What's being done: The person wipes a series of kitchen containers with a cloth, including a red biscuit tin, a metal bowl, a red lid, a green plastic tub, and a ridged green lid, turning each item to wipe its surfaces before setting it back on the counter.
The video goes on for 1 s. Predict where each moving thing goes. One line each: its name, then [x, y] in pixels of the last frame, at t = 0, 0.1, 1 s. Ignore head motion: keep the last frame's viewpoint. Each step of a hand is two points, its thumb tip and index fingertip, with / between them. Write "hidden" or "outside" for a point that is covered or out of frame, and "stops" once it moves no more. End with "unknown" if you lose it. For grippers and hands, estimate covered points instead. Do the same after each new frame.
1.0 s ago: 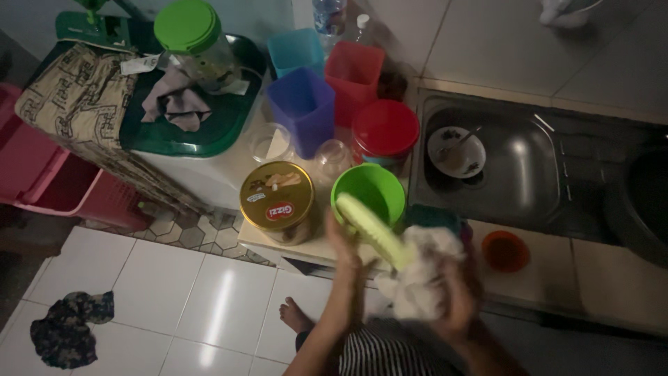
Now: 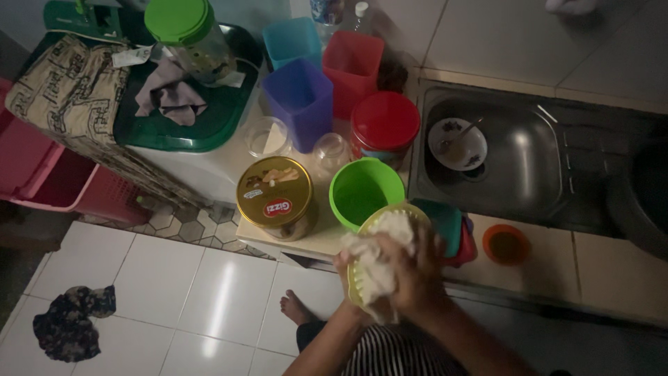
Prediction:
off-white wiping cloth: [378, 259] [388, 246] [403, 238]
left hand: [338, 247]/[391, 233] [337, 248]/[386, 234] [323, 255]/[379, 230]
right hand: [360, 278]/[379, 235] [369, 254]/[387, 218] [381, 246]/[399, 209]

